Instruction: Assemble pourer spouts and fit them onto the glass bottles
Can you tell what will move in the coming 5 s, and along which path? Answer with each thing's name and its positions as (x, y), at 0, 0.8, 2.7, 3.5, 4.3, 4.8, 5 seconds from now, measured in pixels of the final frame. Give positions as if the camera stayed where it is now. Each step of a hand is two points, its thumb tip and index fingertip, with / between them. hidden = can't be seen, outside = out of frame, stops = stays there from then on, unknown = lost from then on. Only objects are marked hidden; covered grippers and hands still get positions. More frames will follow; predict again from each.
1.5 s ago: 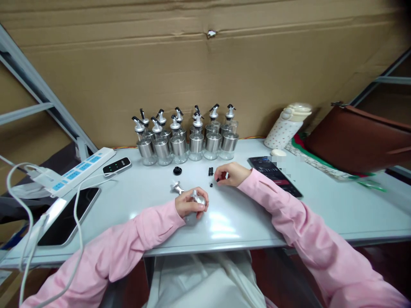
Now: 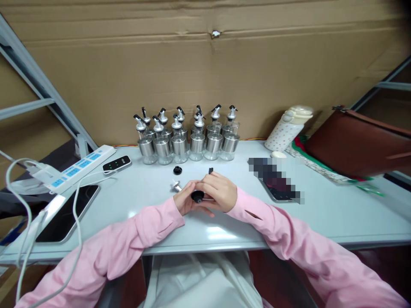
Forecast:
silver spout cover: (199, 191) (196, 190) (186, 182) (167, 165) (177, 181) (181, 184) hidden
black pourer stopper: (197, 197) (203, 191) (200, 183) (197, 184) (189, 172) stops
left hand: (196, 182)/(207, 186) (195, 189)/(187, 197) (181, 183)/(179, 177) (164, 165)/(168, 162) (172, 180)/(176, 178) (175, 191)/(179, 186) (174, 192)/(180, 182)
right hand: (195, 204)/(195, 191) (200, 192)/(203, 192) (198, 168)/(208, 185) (201, 187)/(194, 182) (191, 201)/(186, 181) (191, 205)/(181, 183) (191, 206)/(181, 183)

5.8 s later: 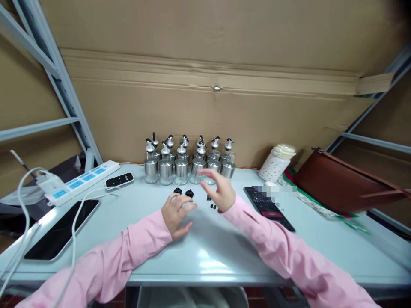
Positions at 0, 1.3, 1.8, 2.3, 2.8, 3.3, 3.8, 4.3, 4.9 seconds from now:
glass bottle with steel sleeve: (197, 168) (204, 180) (199, 200) (204, 187) (187, 164) (202, 172) (198, 167) stops
silver spout cover: (201, 150) (220, 157) (209, 149) (213, 147) (227, 152) (212, 154) (204, 155) (199, 213) (198, 219)
black flip lever: (200, 144) (228, 146) (210, 140) (217, 136) (221, 147) (209, 151) (205, 172) (199, 201) (205, 213)
left hand: (190, 223)/(197, 206) (219, 201)/(207, 174) (192, 204)/(212, 207) (213, 200)/(211, 192) (193, 177)/(184, 164) (196, 206)/(196, 201) (205, 249)/(196, 253) (214, 237)/(198, 229) unknown
right hand: (202, 181)/(197, 174) (209, 165)/(217, 140) (205, 146)/(206, 140) (213, 137)/(215, 138) (206, 153)/(214, 149) (203, 154)/(204, 152) (200, 157)/(200, 154) (196, 202)/(197, 205) (196, 229)/(197, 207)

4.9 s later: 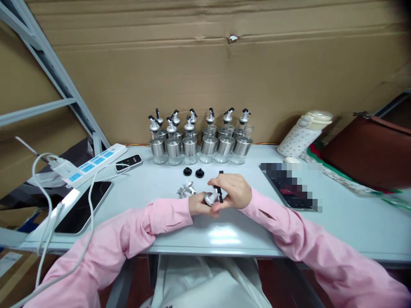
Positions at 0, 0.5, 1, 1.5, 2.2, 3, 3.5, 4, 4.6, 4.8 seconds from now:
silver spout cover: (211, 198) (213, 204) (218, 213) (218, 223) (218, 227) stops
black flip lever: (219, 192) (218, 198) (221, 203) (228, 177) (227, 174) (222, 173) (219, 173) stops
right hand: (209, 209)/(209, 186) (208, 211)/(216, 193) (212, 210)/(220, 198) (224, 166)/(234, 176) (233, 169)/(228, 173) (218, 179)/(219, 178) (226, 168)/(223, 171) (225, 175)/(221, 174) (222, 172)/(216, 172) (221, 173)/(217, 173)

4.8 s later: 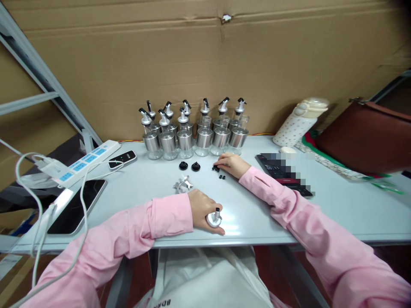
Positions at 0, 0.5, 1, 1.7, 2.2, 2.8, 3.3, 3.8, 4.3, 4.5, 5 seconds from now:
small black spout tip: (218, 210) (215, 204) (213, 198) (220, 174) (225, 172) (224, 177) (223, 177) (220, 177) stops
right hand: (217, 165)/(213, 166) (217, 162)/(215, 165) (218, 203)/(213, 202) (220, 177)/(219, 178) (227, 173)/(225, 172) (225, 179)/(225, 178) (226, 181)/(223, 176) (223, 182)/(217, 177) stops

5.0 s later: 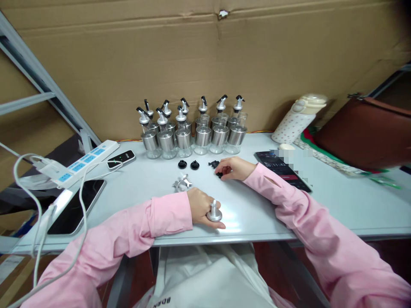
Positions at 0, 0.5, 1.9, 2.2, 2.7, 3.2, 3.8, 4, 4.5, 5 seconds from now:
silver spout cover: (215, 213) (209, 202) (205, 175) (205, 171) (207, 170) (202, 171) (169, 167) (171, 178) (178, 182) hidden
black pourer stopper: hidden hidden (212, 176) (211, 172) (213, 170) (210, 171) (204, 174) (197, 174) (192, 171) (186, 168)
left hand: (226, 230)/(209, 213) (223, 211)/(206, 208) (204, 182)/(202, 173) (203, 177)/(197, 169) (202, 174)/(196, 172) (201, 169)/(190, 178) (171, 169)/(171, 170) (169, 176)/(171, 176) (183, 198)/(186, 171) (184, 200)/(189, 179)
right hand: (221, 179)/(215, 175) (215, 171)/(219, 170) (210, 181)/(214, 178) (209, 175)/(212, 176) (210, 171)/(214, 179) (209, 179)/(208, 174) (208, 174)/(201, 170) (200, 174)/(196, 173) (190, 168)/(187, 166) (193, 194)/(188, 190)

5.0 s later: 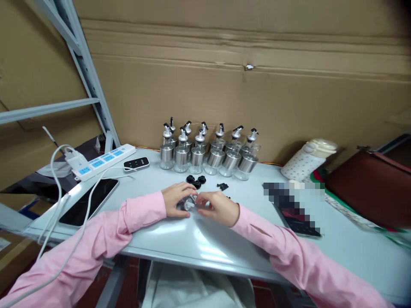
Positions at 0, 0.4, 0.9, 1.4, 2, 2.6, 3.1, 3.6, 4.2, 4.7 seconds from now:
glass bottle with steel sleeve: (196, 158) (196, 158) (196, 157) (222, 161) (224, 214) (217, 216) (220, 239) (218, 257) (221, 248) (219, 263)
silver and black pourer spout: (200, 137) (200, 137) (200, 134) (242, 136) (239, 186) (234, 191) (234, 195) (234, 199) (238, 201) (255, 188)
left hand: (190, 215)/(198, 195) (192, 213)/(197, 201) (194, 215)/(197, 202) (196, 207)/(199, 180) (236, 229)/(210, 184) (225, 229)/(215, 202) (234, 267)/(231, 231) (200, 294)/(240, 265) (241, 277)/(238, 258) outside/(239, 267)
right hand: (201, 210)/(197, 206) (209, 167)/(205, 157) (195, 137)/(198, 133) (230, 135)/(229, 132) (219, 186)/(220, 193) (209, 177)/(220, 196) (227, 193)/(236, 216) (240, 165)/(246, 190) (244, 186)/(238, 206) (248, 152)/(243, 174)

